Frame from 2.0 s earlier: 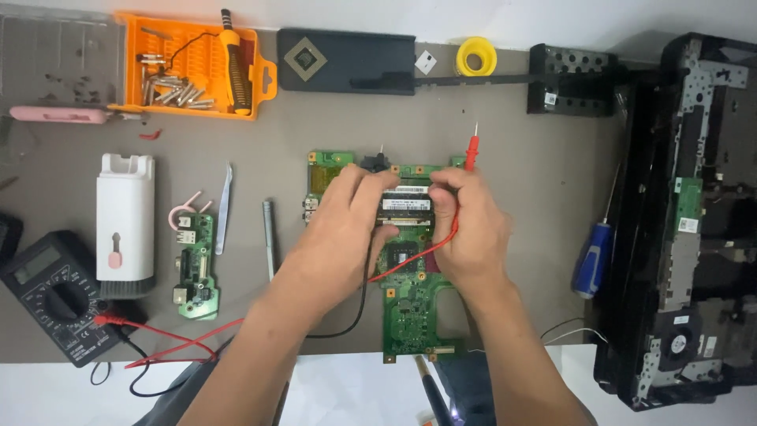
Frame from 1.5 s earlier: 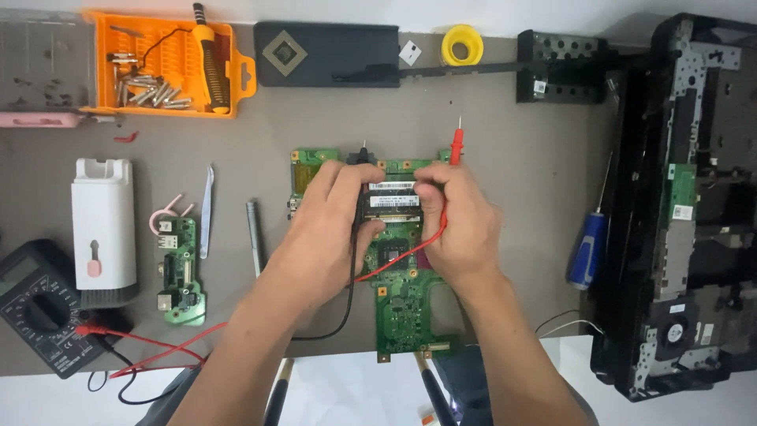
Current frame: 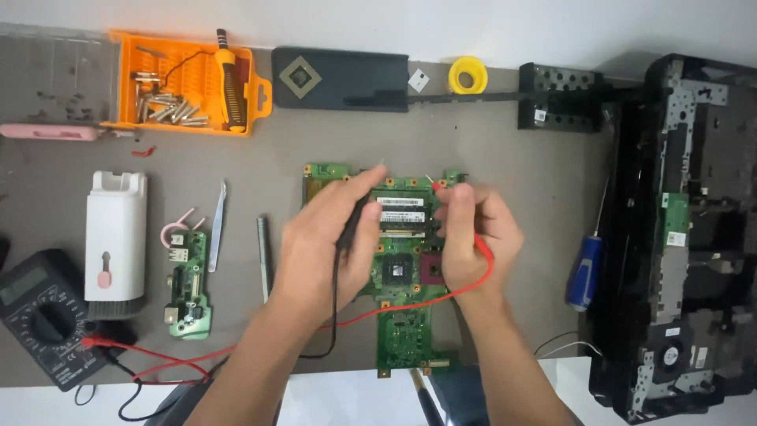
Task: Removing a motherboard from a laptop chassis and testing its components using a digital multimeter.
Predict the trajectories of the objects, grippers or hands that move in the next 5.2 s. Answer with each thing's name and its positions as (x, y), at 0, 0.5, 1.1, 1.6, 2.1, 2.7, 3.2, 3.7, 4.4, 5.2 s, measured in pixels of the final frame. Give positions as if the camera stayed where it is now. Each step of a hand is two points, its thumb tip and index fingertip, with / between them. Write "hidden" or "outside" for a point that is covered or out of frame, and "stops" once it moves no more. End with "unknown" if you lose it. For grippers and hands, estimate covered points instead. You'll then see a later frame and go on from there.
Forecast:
black digital multimeter: (54, 319) (54, 319) (54, 319) (58, 321) outside (268, 284) (260, 275) stops
black test probe: (354, 220) (354, 219) (84, 330) hidden hidden hidden (241, 274) (383, 229) (380, 242) (379, 244)
left hand: (374, 204)/(386, 171) (374, 205)/(387, 196) (91, 230)/(163, 259) (71, 290)/(14, 345) (46, 309)/outside (305, 280)/(228, 266) (254, 246)/(228, 252) (390, 233)/(379, 194) (392, 226)/(392, 207) (395, 226)/(396, 211)
right hand: (462, 188)/(441, 196) (446, 183)/(425, 193) (458, 188)/(431, 196) (459, 188)/(433, 195) (458, 190)/(436, 193) (478, 185)/(443, 195) (447, 188)/(440, 197) (452, 184)/(433, 202) (445, 183)/(428, 200) (441, 185)/(424, 199)

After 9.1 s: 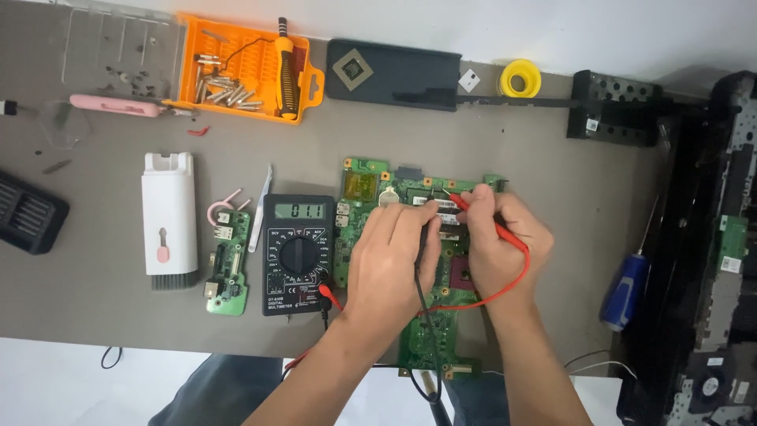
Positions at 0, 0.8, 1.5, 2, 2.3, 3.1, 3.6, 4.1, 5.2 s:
red test probe: (485, 219) (486, 218) (485, 220) (485, 220) (485, 219) (503, 219) (538, 209) (499, 222) (488, 223)
black test probe: (423, 237) (425, 236) (424, 237) (424, 237) (423, 237) (429, 250) (459, 297) (433, 247) (418, 236)
left hand: (436, 220)/(437, 208) (437, 221)/(438, 208) (437, 222)/(438, 210) (437, 221)/(438, 208) (436, 222)/(436, 209) (444, 228)/(445, 215) (478, 266)/(479, 253) (447, 234)/(451, 205) (424, 225)/(431, 197)
right hand: (482, 187)/(464, 207) (482, 188)/(464, 207) (484, 188)/(464, 209) (483, 187)/(463, 205) (482, 188)/(466, 203) (516, 190)/(483, 203) (524, 194)/(536, 178) (497, 201)/(477, 192) (464, 191)/(459, 195)

